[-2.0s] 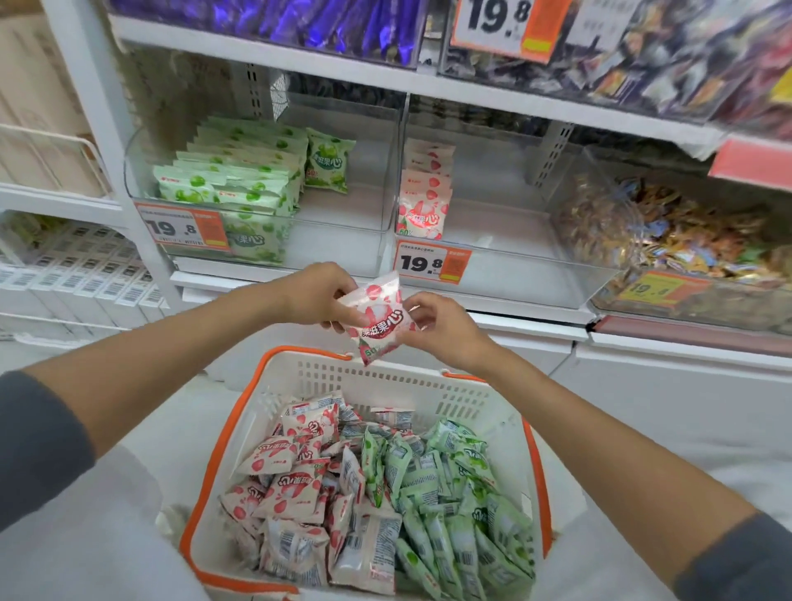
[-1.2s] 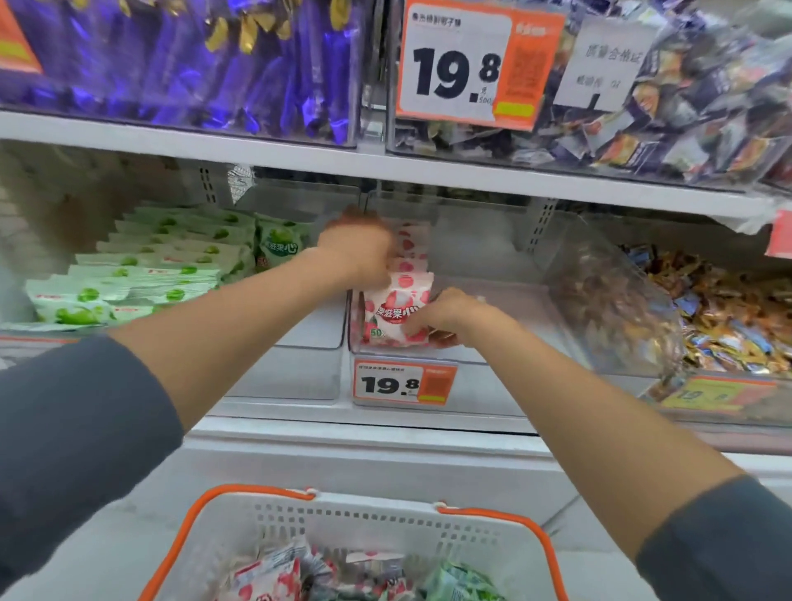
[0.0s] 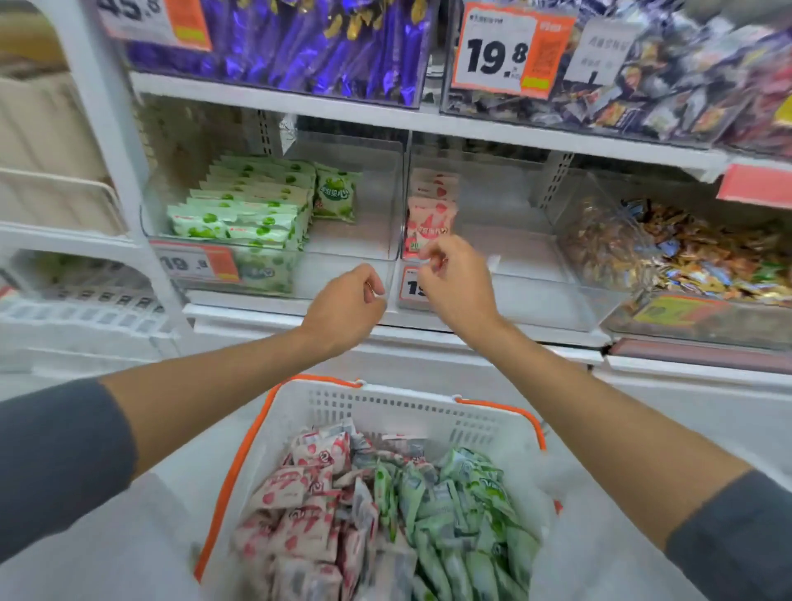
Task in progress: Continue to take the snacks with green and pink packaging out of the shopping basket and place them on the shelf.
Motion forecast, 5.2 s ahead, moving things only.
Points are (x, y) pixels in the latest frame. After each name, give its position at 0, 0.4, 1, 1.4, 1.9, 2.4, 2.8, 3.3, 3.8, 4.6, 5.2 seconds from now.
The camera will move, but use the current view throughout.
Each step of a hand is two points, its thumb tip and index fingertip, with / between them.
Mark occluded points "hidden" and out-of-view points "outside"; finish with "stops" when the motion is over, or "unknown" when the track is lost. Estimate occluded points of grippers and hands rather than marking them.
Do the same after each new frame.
pink snack packet: (428, 227) (428, 227) (428, 227) (428, 227) (428, 227) (428, 227) (440, 254) (437, 241) (422, 241) (433, 228) (435, 217)
pink snack packet: hidden hidden (373, 383) (388, 347) (558, 219) (552, 208) (553, 212) (537, 224) (448, 252) (429, 249) (433, 242)
left hand: (377, 301)/(380, 296) (321, 417)/(330, 417) (356, 348)/(353, 383) (381, 309)/(371, 328) (455, 226)/(477, 234) (437, 247)/(456, 246) (437, 283)/(461, 286) (428, 241)/(457, 236) (423, 218)/(435, 207) (421, 227)/(441, 209) (425, 210)/(432, 203)
right hand: (432, 268)/(421, 262) (392, 463)/(372, 456) (374, 364)/(383, 382) (381, 361)/(382, 351) (542, 223)/(545, 221) (541, 207)/(543, 206) (541, 213)/(547, 211) (525, 231)/(526, 228) (442, 266)/(444, 266) (429, 270)/(433, 253) (466, 242)/(468, 225)

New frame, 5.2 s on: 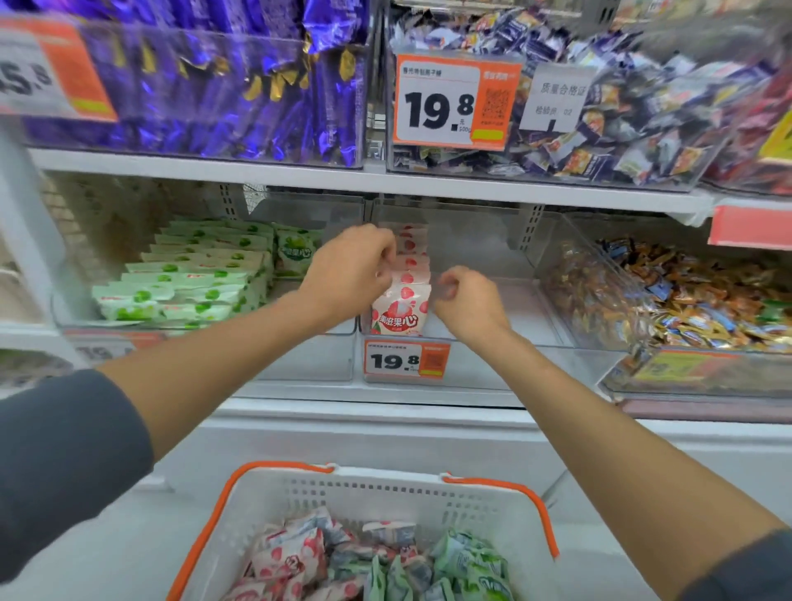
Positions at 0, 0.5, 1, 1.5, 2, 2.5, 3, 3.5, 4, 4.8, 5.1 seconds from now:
pink snack packet: (408, 268) (408, 268) (408, 268) (408, 268) (406, 278) (403, 291) stops
pink snack packet: (400, 304) (400, 304) (400, 304) (400, 304) (379, 307) (399, 302) (398, 307) (398, 307) (398, 307) (403, 304) (405, 303)
pink snack packet: hidden hidden (284, 548) (375, 386) (415, 300) (395, 320) (396, 320) (396, 320) (396, 320) (401, 314) (403, 312)
pink snack packet: hidden hidden hidden hidden hidden hidden hidden hidden (328, 484) (412, 299) (396, 326)
right hand: (435, 304)/(436, 285) (378, 517)/(366, 515) (362, 525)/(354, 516) (386, 387)/(371, 363) (427, 305)/(432, 293) (413, 334)/(425, 327) (385, 407)/(374, 403) (368, 546)/(359, 556) (346, 498)/(344, 437) (420, 309)/(422, 294) (411, 336)/(426, 335)

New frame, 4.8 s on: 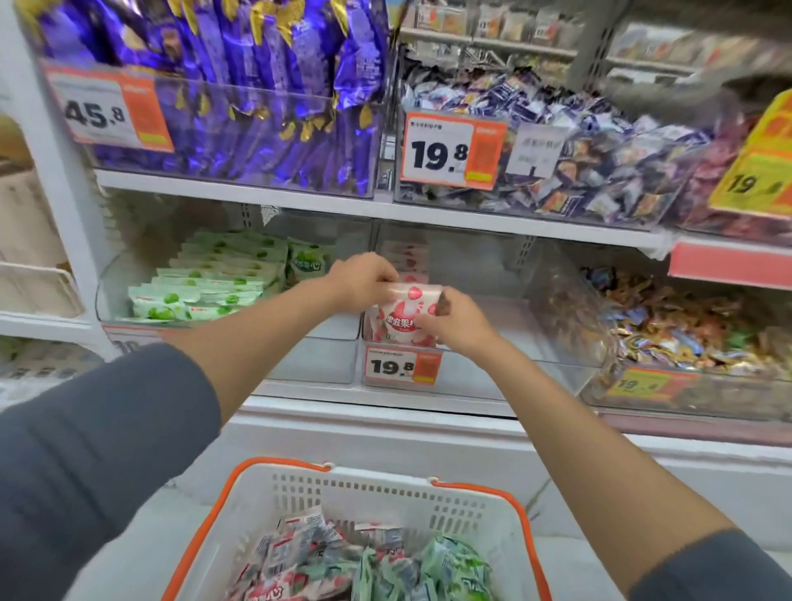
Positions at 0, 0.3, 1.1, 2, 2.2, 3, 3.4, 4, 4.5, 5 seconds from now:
pink snack packet: (410, 313) (394, 337) stops
pink snack packet: hidden hidden (288, 544) (332, 434) (354, 388) (403, 324) (409, 313) (400, 326) (400, 326) (391, 330)
left hand: (396, 297)/(400, 302) (388, 318)/(398, 302) (258, 493)/(277, 481) (335, 447)/(346, 431) (341, 397)/(350, 385) (389, 329)/(390, 321) (397, 326)/(381, 338) (380, 305)/(375, 269) (376, 303)/(372, 266) (378, 326)/(369, 267)
right hand: (416, 322)/(419, 310) (407, 347)/(421, 346) (325, 537)/(306, 513) (369, 412)/(369, 412) (366, 408)/(374, 374) (406, 311)/(417, 329) (425, 318)/(422, 320) (398, 303)/(401, 336) (416, 286)/(404, 336) (393, 336)/(403, 342)

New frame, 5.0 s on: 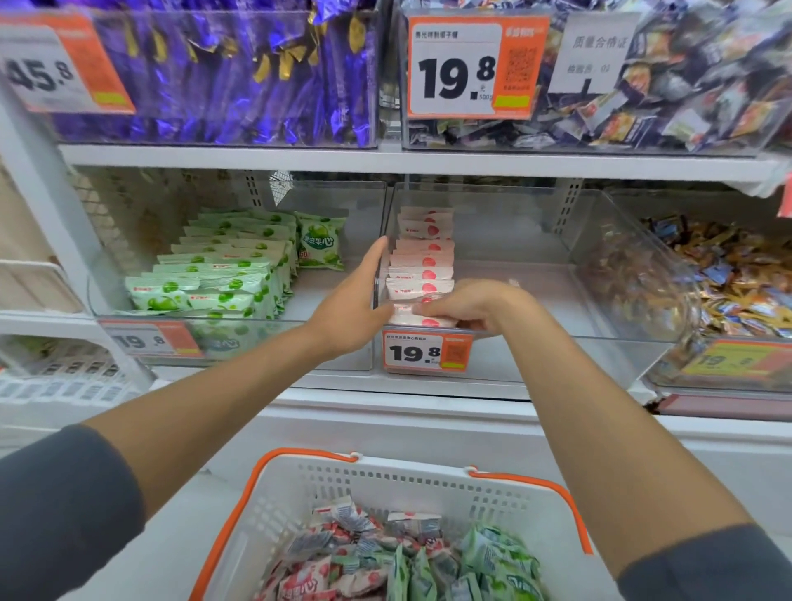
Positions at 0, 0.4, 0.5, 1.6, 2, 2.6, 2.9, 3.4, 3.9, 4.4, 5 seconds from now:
pink snack packet: (412, 307) (423, 294) stops
green snack packet: hidden hidden hidden (307, 393) (293, 241) (325, 251) (324, 249) (285, 263) stops
green snack packet: hidden hidden hidden hidden hidden hidden hidden hidden outside (348, 426) (301, 270)
left hand: (396, 304)/(382, 235) (382, 293)/(368, 250) (367, 329)/(365, 310) (314, 395)/(325, 385) (252, 214)/(255, 245) (224, 252)/(222, 256) (226, 252)/(225, 253) (270, 328)/(271, 339) (322, 520)/(319, 533) (336, 396)/(341, 435) (212, 255)/(230, 298)
right hand: (415, 314)/(427, 320) (446, 268)/(453, 280) (428, 303)/(426, 317) (315, 380)/(334, 366) (289, 257)/(304, 259) (333, 245)/(353, 243) (332, 263)/(344, 259) (310, 319)/(289, 315) (453, 594)/(420, 574) (353, 399)/(370, 410) (294, 272)/(300, 276)

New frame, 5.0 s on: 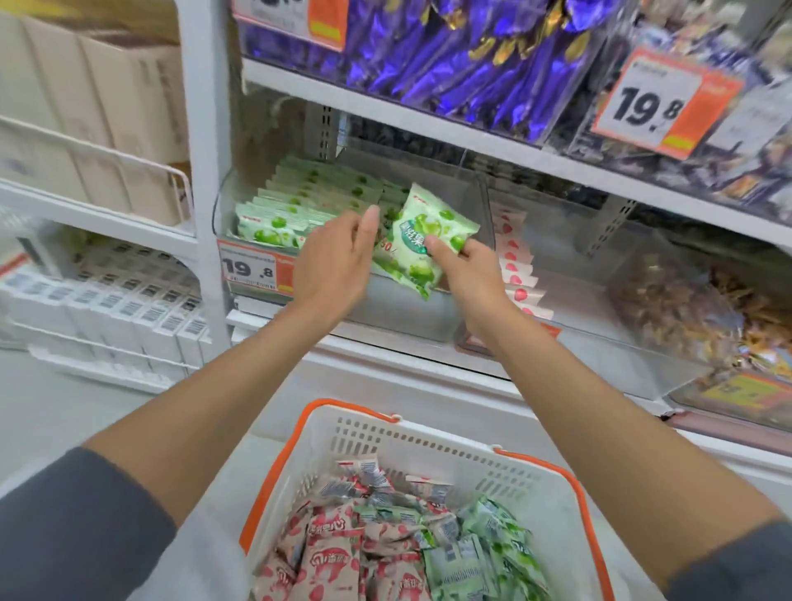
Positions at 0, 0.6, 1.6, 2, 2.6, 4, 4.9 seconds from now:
green snack packet: (423, 239) (395, 226) (398, 220) stops
green snack packet: hidden hidden hidden hidden (464, 475) (398, 242) (394, 238)
left hand: (372, 207)/(366, 251) (330, 242)/(315, 234) (384, 447)/(385, 460) (384, 462)/(380, 480) (449, 488)/(448, 439) (340, 255)/(328, 230) (350, 271)/(349, 246)
right hand: (426, 240)/(426, 245) (393, 237)/(418, 228) (444, 425)/(430, 418) (474, 587)/(444, 545) (474, 456)/(480, 472) (381, 241)/(415, 238) (409, 241)/(418, 230)

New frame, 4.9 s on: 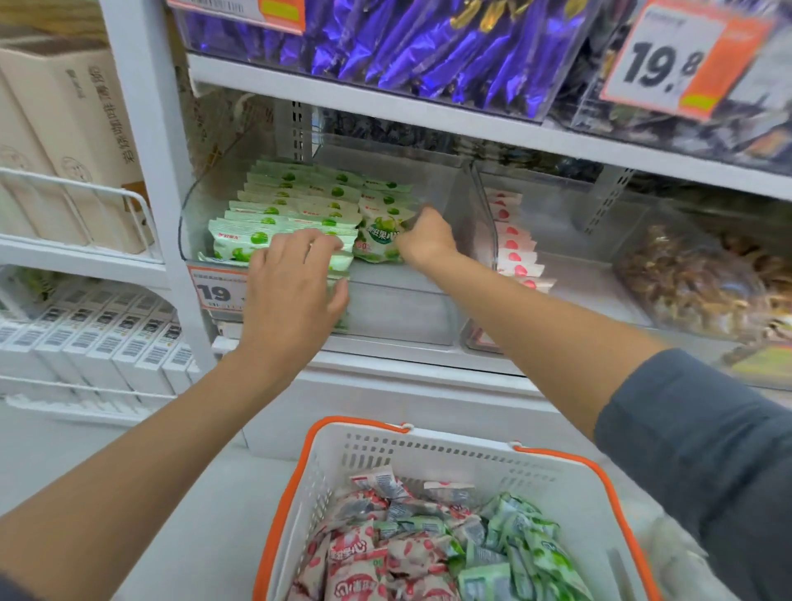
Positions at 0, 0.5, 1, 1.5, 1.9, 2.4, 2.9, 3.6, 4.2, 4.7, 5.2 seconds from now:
green snack packet: hidden hidden (428, 505) (427, 387) (415, 315) (382, 235) stops
green snack packet: hidden hidden hidden hidden hidden hidden hidden (504, 521) (482, 431) (391, 290) (423, 210)
left hand: (338, 281)/(334, 252) (402, 466)/(403, 464) (393, 485)/(396, 470) (432, 377)/(442, 388) (405, 284)/(385, 331) (325, 261)/(299, 245) (328, 262)/(305, 242) (408, 476)/(414, 488) (495, 468)/(492, 425) (374, 254)/(370, 290) (333, 202)/(315, 205)
right hand: (398, 238)/(407, 225) (449, 461)/(433, 466) (444, 486)/(456, 507) (440, 350)/(431, 388) (432, 280)/(435, 302) (383, 232)/(397, 232) (391, 252)/(394, 249) (506, 523)/(514, 503) (485, 403)/(454, 434) (408, 254)/(427, 302) (412, 211)/(426, 222)

